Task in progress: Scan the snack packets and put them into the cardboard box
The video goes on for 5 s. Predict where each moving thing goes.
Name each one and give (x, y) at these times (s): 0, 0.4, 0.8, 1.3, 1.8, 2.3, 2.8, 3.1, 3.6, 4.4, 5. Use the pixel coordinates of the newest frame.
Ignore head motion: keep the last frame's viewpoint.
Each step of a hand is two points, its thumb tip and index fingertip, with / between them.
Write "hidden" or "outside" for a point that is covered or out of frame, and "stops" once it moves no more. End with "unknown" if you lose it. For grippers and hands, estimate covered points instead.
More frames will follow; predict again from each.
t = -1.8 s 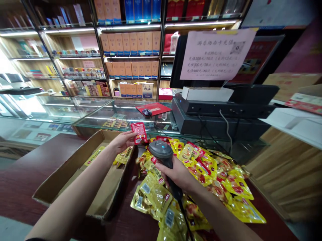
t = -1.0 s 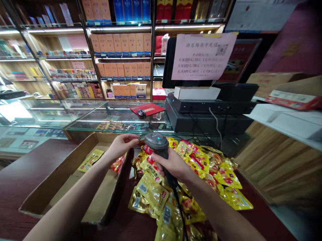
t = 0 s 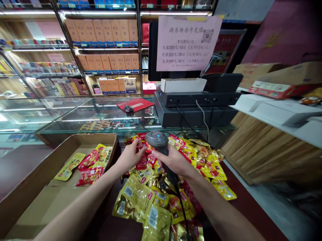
handheld barcode scanner: (157, 142) (153, 145) (149, 148) (148, 149) (148, 149) (148, 148) (118, 146) (116, 149) (151, 141) (156, 140) (148, 146)
red snack packet: (141, 147) (141, 143) (142, 139) (141, 139) (141, 139) (141, 138) (108, 141) (85, 163) (63, 188) stops
gold snack packet: (145, 174) (145, 174) (145, 174) (145, 174) (145, 174) (145, 174) (145, 174) (145, 174) (145, 174) (132, 147) (136, 137)
right hand: (152, 152)/(155, 154) (148, 154)/(152, 157) (144, 158)/(147, 159) (144, 159)/(147, 159) (144, 158)/(147, 160) (144, 158)/(147, 160) (111, 157)/(118, 161) (108, 160)/(117, 162) (146, 149)/(150, 153) (151, 147)/(153, 150) (144, 156)/(147, 156)

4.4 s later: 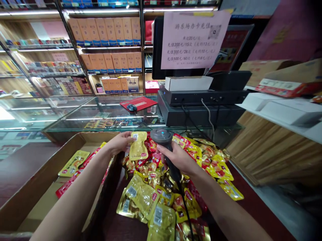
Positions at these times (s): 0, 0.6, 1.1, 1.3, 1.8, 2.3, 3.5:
handheld barcode scanner: (162, 139) (154, 144) (150, 148) (150, 148) (150, 148) (150, 148) (158, 151)
gold snack packet: (138, 145) (143, 135) (145, 137) (145, 137) (145, 137) (145, 137) (74, 181)
left hand: (139, 140)/(137, 139) (146, 145)/(146, 137) (147, 148)/(147, 141) (147, 149)/(148, 141) (147, 149)/(147, 141) (147, 149)/(148, 141) (87, 167)/(89, 157)
right hand: (157, 146)/(159, 149) (150, 154)/(153, 155) (146, 159)/(149, 157) (146, 159)/(149, 157) (146, 160)/(148, 157) (146, 159)/(149, 158) (152, 161)/(156, 165)

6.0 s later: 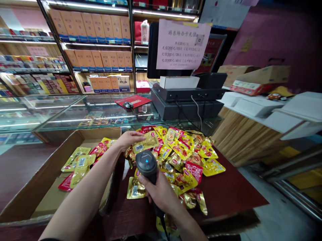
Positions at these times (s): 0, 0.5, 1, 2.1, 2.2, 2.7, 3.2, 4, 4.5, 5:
handheld barcode scanner: (146, 164) (146, 165) (146, 165) (165, 158) (165, 159) (189, 158) (220, 164) (173, 160) (153, 163) (152, 167)
long gold snack packet: (146, 144) (146, 144) (145, 144) (84, 155) stops
large yellow snack packet: hidden hidden hidden hidden hidden (177, 139) (177, 139) (151, 139) (145, 140) (146, 143)
left hand: (146, 139)/(144, 137) (146, 140)/(145, 138) (147, 139)/(145, 139) (86, 139)/(84, 137) (91, 139)/(87, 138) (152, 142)/(148, 141) (182, 161)/(190, 149) (151, 140)/(150, 141) (148, 142)/(148, 141) (148, 144)/(148, 143)
right hand: (141, 177)/(142, 171) (140, 176)/(141, 170) (141, 176)/(143, 174) (158, 170)/(161, 171) (158, 170)/(161, 171) (181, 167)/(181, 168) (212, 171)/(211, 176) (166, 170)/(168, 171) (145, 173)/(148, 172) (145, 177)/(148, 176)

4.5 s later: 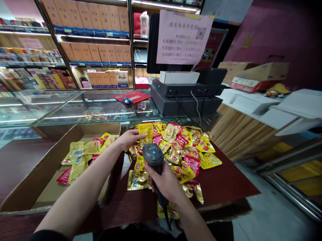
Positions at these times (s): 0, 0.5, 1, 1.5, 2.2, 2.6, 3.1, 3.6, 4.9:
handheld barcode scanner: (153, 155) (152, 160) (152, 160) (153, 160) (140, 149) (134, 144) (180, 133) (177, 135) (163, 135)
large yellow snack packet: (145, 133) (147, 136) (147, 136) (146, 137) (99, 130) (61, 189) stops
small yellow snack packet: hidden hidden hidden hidden hidden hidden (166, 147) (165, 147) (151, 128)
left hand: (148, 136)/(149, 135) (148, 138)/(149, 138) (148, 138)/(149, 138) (148, 138)/(148, 138) (99, 130)/(102, 128) (93, 131)/(96, 127) (165, 141)/(163, 138) (169, 153)/(163, 143) (153, 129)/(150, 130)
right hand: (146, 165)/(149, 164) (146, 168)/(148, 168) (146, 169)/(147, 168) (147, 169)/(148, 169) (133, 160)/(137, 160) (127, 156)/(131, 153) (175, 139)/(176, 138) (172, 141)/(171, 139) (159, 140)/(159, 140)

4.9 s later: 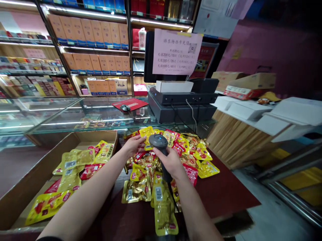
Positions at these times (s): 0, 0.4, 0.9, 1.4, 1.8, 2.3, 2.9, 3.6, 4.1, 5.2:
handheld barcode scanner: (158, 143) (144, 151) (144, 149) (144, 149) (144, 148) (149, 138) (154, 128) (154, 133) (159, 128) (143, 143)
small yellow snack packet: (147, 136) (139, 133) (137, 130) (138, 130) (138, 131) (129, 125) (113, 135) (94, 145) stops
red snack packet: hidden hidden hidden hidden hidden hidden (144, 138) (144, 138) (143, 132) (133, 128)
left hand: (148, 137)/(146, 138) (140, 134)/(137, 136) (137, 131)/(136, 133) (137, 131)/(136, 133) (138, 131)/(137, 133) (129, 124)/(127, 126) (113, 135)/(111, 135) (141, 146)/(143, 143) (142, 137)/(142, 137) (135, 132)/(134, 132)
right hand: (154, 149)/(154, 149) (140, 158)/(141, 154) (139, 156)/(142, 150) (139, 156)/(142, 151) (139, 156)/(141, 151) (144, 145)/(146, 145) (151, 136)/(152, 136) (153, 140)/(153, 139) (156, 134)/(156, 133) (140, 150)/(145, 155)

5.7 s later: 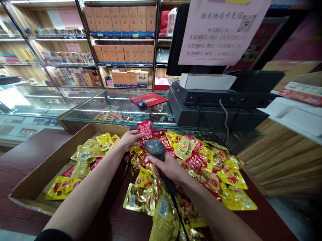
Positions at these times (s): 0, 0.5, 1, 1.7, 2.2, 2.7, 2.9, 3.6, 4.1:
handheld barcode scanner: (154, 149) (155, 149) (155, 149) (159, 147) (165, 143) (167, 140) (166, 140) (159, 145) (158, 148)
red snack packet: (145, 130) (145, 130) (145, 130) (104, 135) hidden hidden hidden hidden hidden
left hand: (147, 134)/(146, 134) (147, 134)/(146, 134) (147, 134)/(146, 134) (104, 126)/(105, 124) (148, 133)/(147, 132) (145, 140)/(144, 139) (147, 142)/(145, 139) (149, 129)/(146, 127) (148, 132)/(146, 130)
right hand: (150, 157)/(153, 163) (150, 158)/(153, 162) (149, 158)/(152, 161) (152, 157)/(153, 163) (158, 151)/(158, 158) (161, 147)/(161, 153) (159, 148)/(160, 154) (152, 154)/(156, 158) (151, 156)/(154, 161)

